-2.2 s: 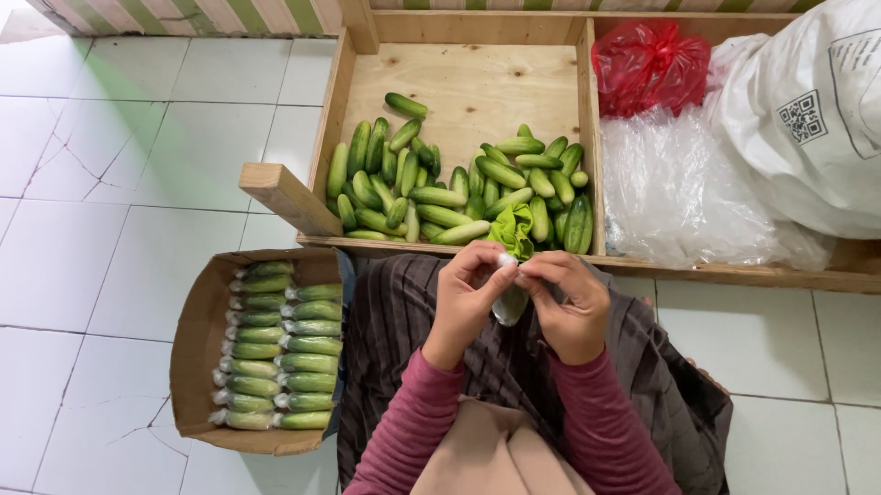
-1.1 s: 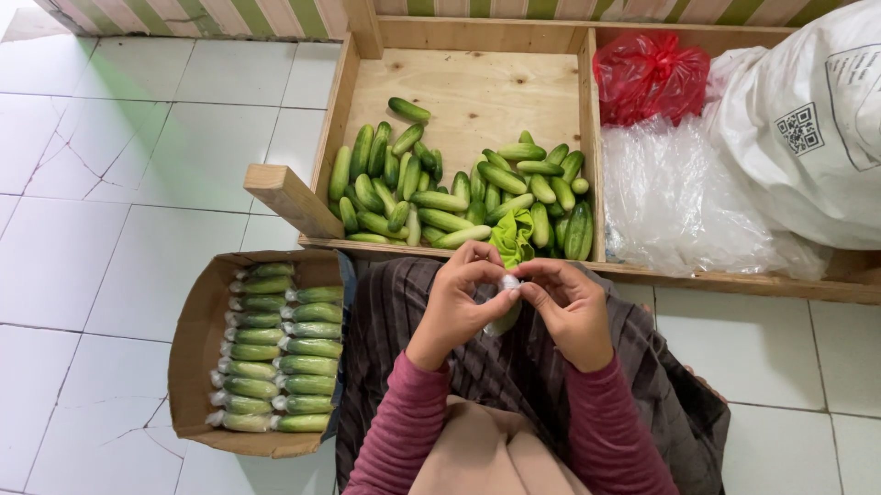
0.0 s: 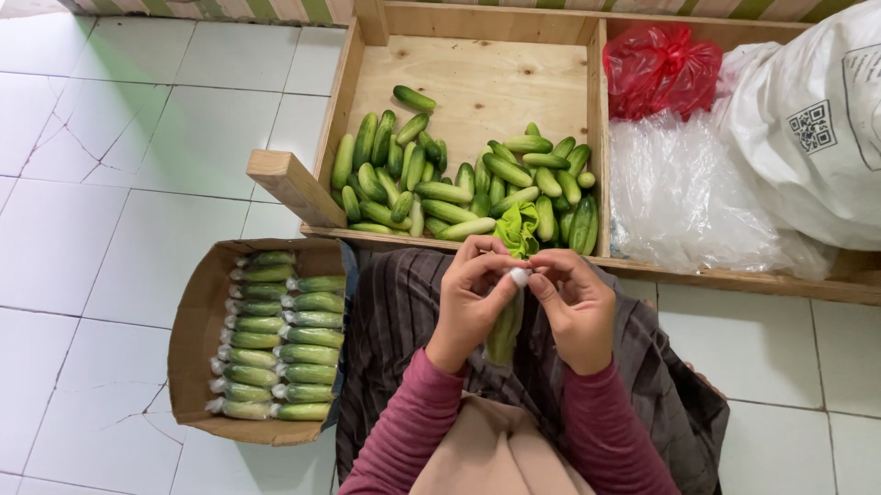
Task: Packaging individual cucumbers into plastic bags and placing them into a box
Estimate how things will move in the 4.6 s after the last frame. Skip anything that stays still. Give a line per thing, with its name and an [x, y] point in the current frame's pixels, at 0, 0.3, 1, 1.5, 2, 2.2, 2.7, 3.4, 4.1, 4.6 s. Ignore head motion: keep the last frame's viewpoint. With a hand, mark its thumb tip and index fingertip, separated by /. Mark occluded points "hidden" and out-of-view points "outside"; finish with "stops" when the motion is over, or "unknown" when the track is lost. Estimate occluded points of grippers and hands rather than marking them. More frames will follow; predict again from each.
cucumber in knotted plastic wrap: [505, 323] [505, 332] [503, 328] [419, 293] [329, 268] [313, 270] stops
left hand: [519, 273]/[522, 259] [532, 283]/[535, 270] [527, 303]/[511, 236] [406, 262]/[375, 240] [323, 286]/[318, 279] [347, 297]/[335, 284] [342, 305]/[332, 292] [339, 306]/[332, 295] [345, 309]/[328, 289] [393, 246]/[388, 233]
right hand: [532, 271]/[533, 262] [537, 274]/[534, 279] [537, 255]/[533, 265] [426, 285]/[411, 277] [332, 287]/[338, 257] [322, 280]/[324, 261] [334, 276]/[337, 274] [328, 278]/[330, 280] [364, 272]/[364, 265] [488, 258]/[498, 230]

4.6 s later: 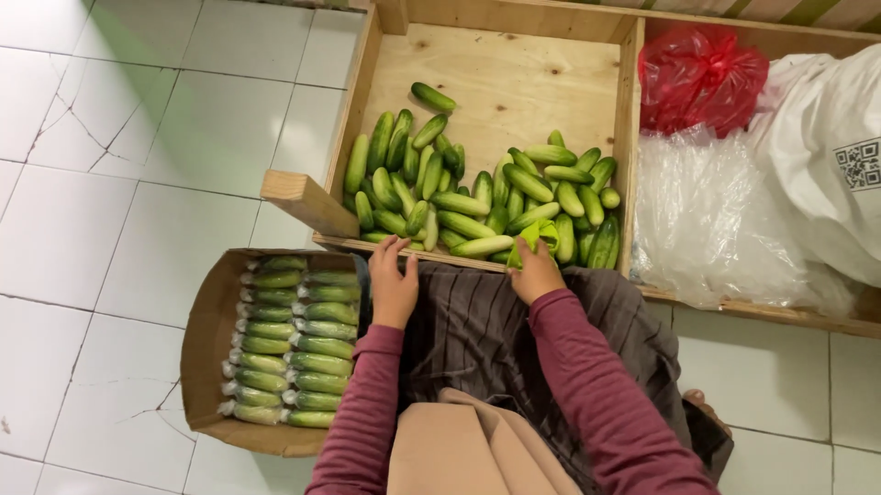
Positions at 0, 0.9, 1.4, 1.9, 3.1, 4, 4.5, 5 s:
lime green cloth: [535, 239] [517, 245] [507, 249] [493, 260] [493, 257] [507, 264] [492, 250] [505, 263]
pale green cucumber: [570, 199] [564, 210] [523, 199] [478, 240] [478, 236] [495, 280] [473, 260] [493, 272]
left hand: [413, 255]/[407, 241] [556, 214]/[570, 203] [508, 189]/[513, 179] [461, 234]/[470, 234] [468, 228]/[477, 229] [501, 248]/[505, 254] [467, 233]/[477, 233] [497, 247]/[503, 250]
right hand: [510, 270]/[521, 239] [520, 260]/[519, 249] [508, 256]/[515, 242] [484, 282]/[471, 275] [468, 288]/[470, 259] [513, 256]/[511, 236] [477, 280]/[473, 255] [506, 263]/[507, 244]

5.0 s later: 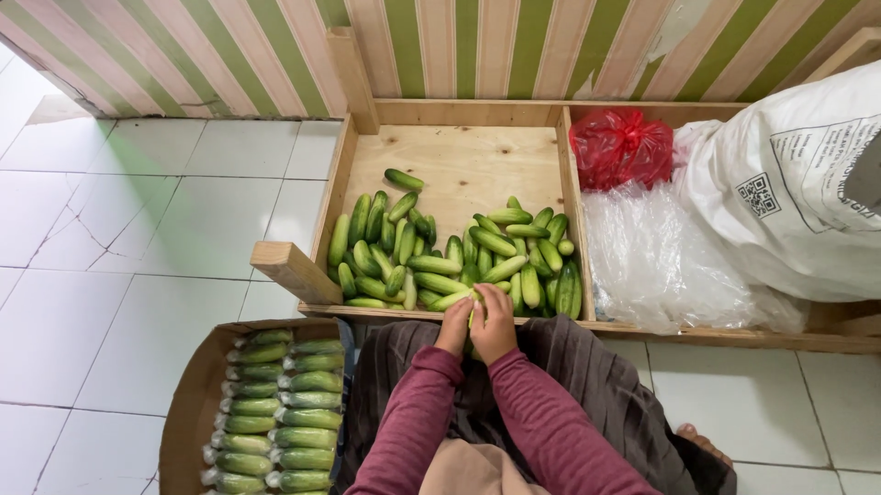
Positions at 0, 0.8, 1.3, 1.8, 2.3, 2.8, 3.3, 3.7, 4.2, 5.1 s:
lime green cloth: [475, 301] [463, 293] [466, 313] [487, 327] [467, 290] [473, 321] [467, 307] [463, 305] [483, 343] [480, 358]
pale green cucumber: [471, 319] [460, 313] [463, 317] [474, 336] [452, 307] [468, 335] stops
left hand: [472, 296]/[478, 298] [459, 295]/[467, 294] [463, 301]/[466, 304] [481, 303]/[487, 305] [447, 289]/[456, 294] [476, 302]/[485, 305] [462, 299]/[467, 294] [458, 302]/[468, 304] [478, 307]/[482, 308] [479, 304]/[484, 303]
right hand: [476, 301]/[474, 283] [458, 312]/[453, 293] [449, 317]/[459, 288] [482, 295]/[483, 289] [448, 317]/[447, 301] [466, 307]/[468, 296] [456, 311]/[464, 289] [454, 313]/[458, 293] [496, 286]/[494, 284] [484, 295]/[485, 291]

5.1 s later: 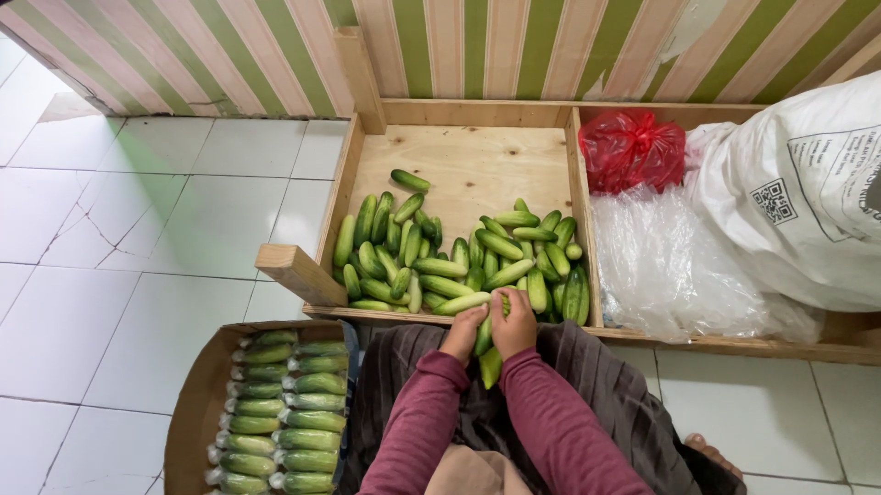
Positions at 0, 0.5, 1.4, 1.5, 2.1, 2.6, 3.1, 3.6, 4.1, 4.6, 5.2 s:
lime green cloth: [490, 357] [481, 364] [462, 319] [461, 319] [486, 306] [491, 348] [460, 308] [501, 297] [462, 314] [493, 324] [472, 309]
pale green cucumber: [483, 334] hidden hidden hidden [479, 339] [482, 336] [483, 336] [485, 335] [479, 331] [474, 328] [487, 311]
left hand: [488, 303]/[494, 303] [468, 301]/[473, 300] [464, 299]/[471, 296] [467, 296]/[477, 296] [480, 305]/[486, 303] [491, 302]/[495, 302] [472, 308]/[479, 306] [493, 300]/[496, 302] [466, 297]/[475, 301] [466, 300]/[469, 302] [525, 282]/[513, 273]
right hand: [494, 294]/[496, 291] [472, 312]/[471, 293] [453, 323]/[462, 296] [451, 326]/[456, 300] [476, 308]/[476, 289] [490, 299]/[486, 288] [454, 320]/[457, 297] [499, 295]/[504, 290] [455, 321]/[463, 310] [495, 299]/[503, 291] [506, 296]/[508, 292]

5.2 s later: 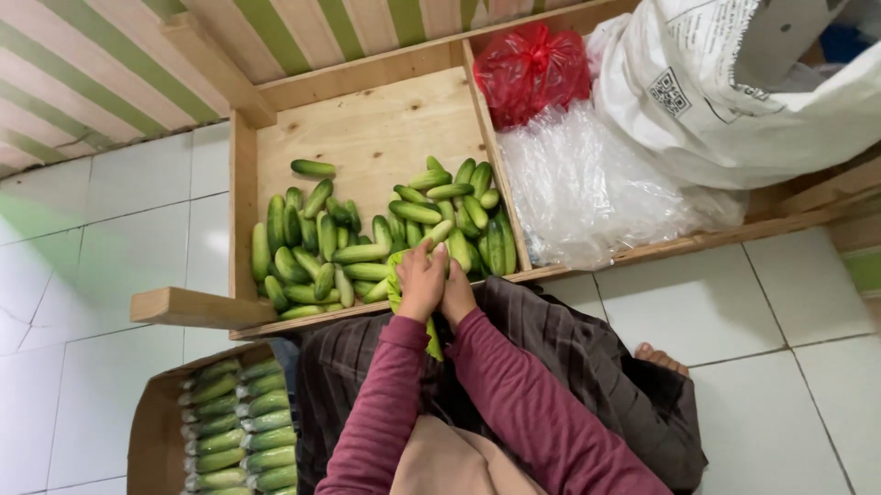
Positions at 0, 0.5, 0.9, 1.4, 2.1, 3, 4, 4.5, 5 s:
pale green cucumber: [420, 282] [420, 263] [411, 266] [420, 265] [432, 276] [414, 351] [418, 366] [402, 381] [383, 384]
clear plastic bag: hidden hidden hidden [558, 127] [350, 303] [383, 342] [403, 353] [402, 386] [401, 408]
left hand: [443, 245]/[434, 237] [552, 205]/[545, 195] [550, 203]/[547, 195] [544, 176]/[538, 169] [359, 302]/[361, 304] [395, 360]/[379, 356] [409, 371]/[395, 350] [418, 397]/[411, 374] [417, 410]/[407, 389]
right hand: [428, 265]/[432, 258] [469, 234]/[475, 228] [591, 205]/[592, 203] [463, 242]/[473, 238] [434, 271]/[430, 261] [415, 366]/[435, 331] [401, 382]/[424, 346] [381, 401]/[379, 362] [362, 439]/[368, 353]

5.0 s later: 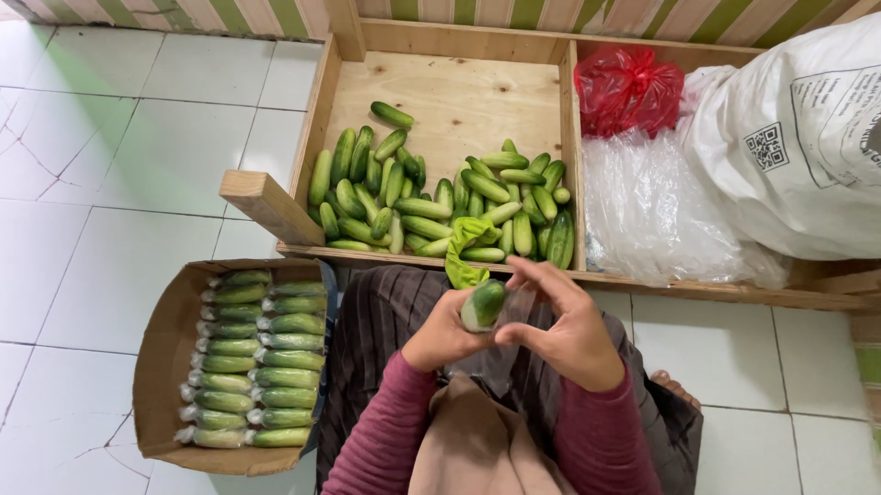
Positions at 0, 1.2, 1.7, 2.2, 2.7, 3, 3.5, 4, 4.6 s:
pale green cucumber: [483, 305] [461, 278] [424, 278] [414, 278] [476, 299] [489, 320] [452, 276] [472, 276] [465, 271]
clear plastic bag: [496, 330] [476, 220] [408, 224] [397, 226] [507, 263] [530, 293] [434, 207] [447, 208] [447, 205]
left hand: [510, 335]/[506, 315] [495, 289]/[482, 279] [443, 258]/[438, 257] [436, 257]/[433, 261] [511, 313]/[503, 306] [517, 339]/[513, 332] [470, 246]/[472, 237] [481, 264]/[473, 228] [481, 262]/[468, 228]
right hand: [495, 332]/[513, 262] [469, 312]/[469, 296] [475, 309]/[474, 289] [483, 292]/[484, 288] [525, 268]/[521, 257] [603, 249]/[597, 243] [470, 294]/[469, 267] [492, 270]/[495, 254] [481, 282]/[484, 257]

